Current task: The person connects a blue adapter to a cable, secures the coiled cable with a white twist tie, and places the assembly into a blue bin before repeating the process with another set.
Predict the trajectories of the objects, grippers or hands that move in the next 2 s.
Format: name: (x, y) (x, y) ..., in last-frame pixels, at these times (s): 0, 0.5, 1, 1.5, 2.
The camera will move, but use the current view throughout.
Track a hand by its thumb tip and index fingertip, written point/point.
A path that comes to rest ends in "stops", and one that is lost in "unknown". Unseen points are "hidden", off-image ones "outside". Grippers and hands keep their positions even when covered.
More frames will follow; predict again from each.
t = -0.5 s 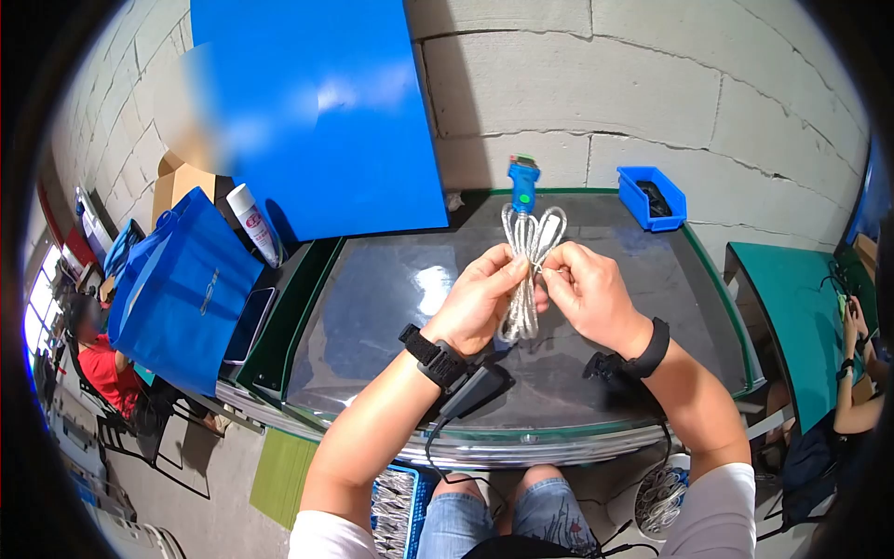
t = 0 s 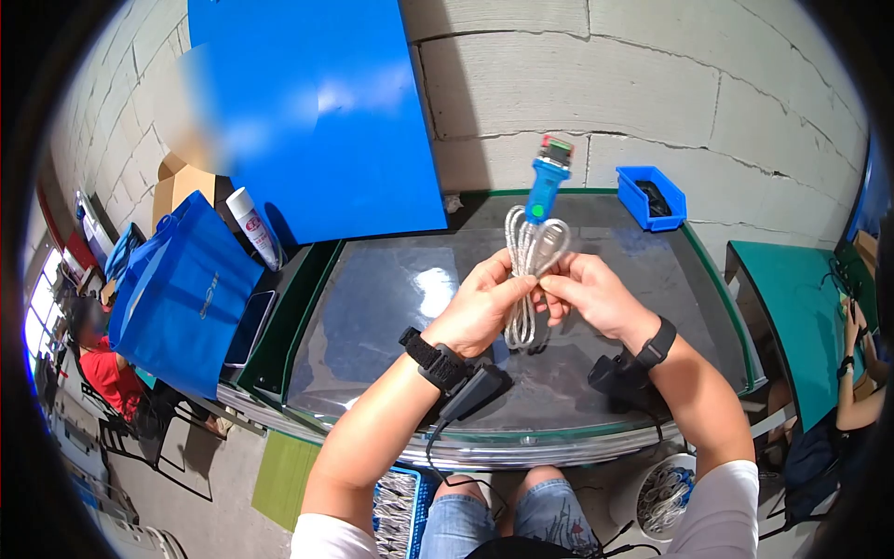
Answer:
coiled silver cable with blue adapter: (531, 256) (511, 263) (520, 269) (538, 260) (519, 261)
left hand: (534, 276)/(545, 258) (508, 256)/(526, 254) (520, 264)/(538, 266) (542, 292)/(555, 262) (518, 261)/(534, 250)
right hand: (542, 281)/(539, 291) (547, 289)/(538, 271) (551, 285)/(549, 274) (550, 284)/(547, 299) (549, 275)/(551, 271)

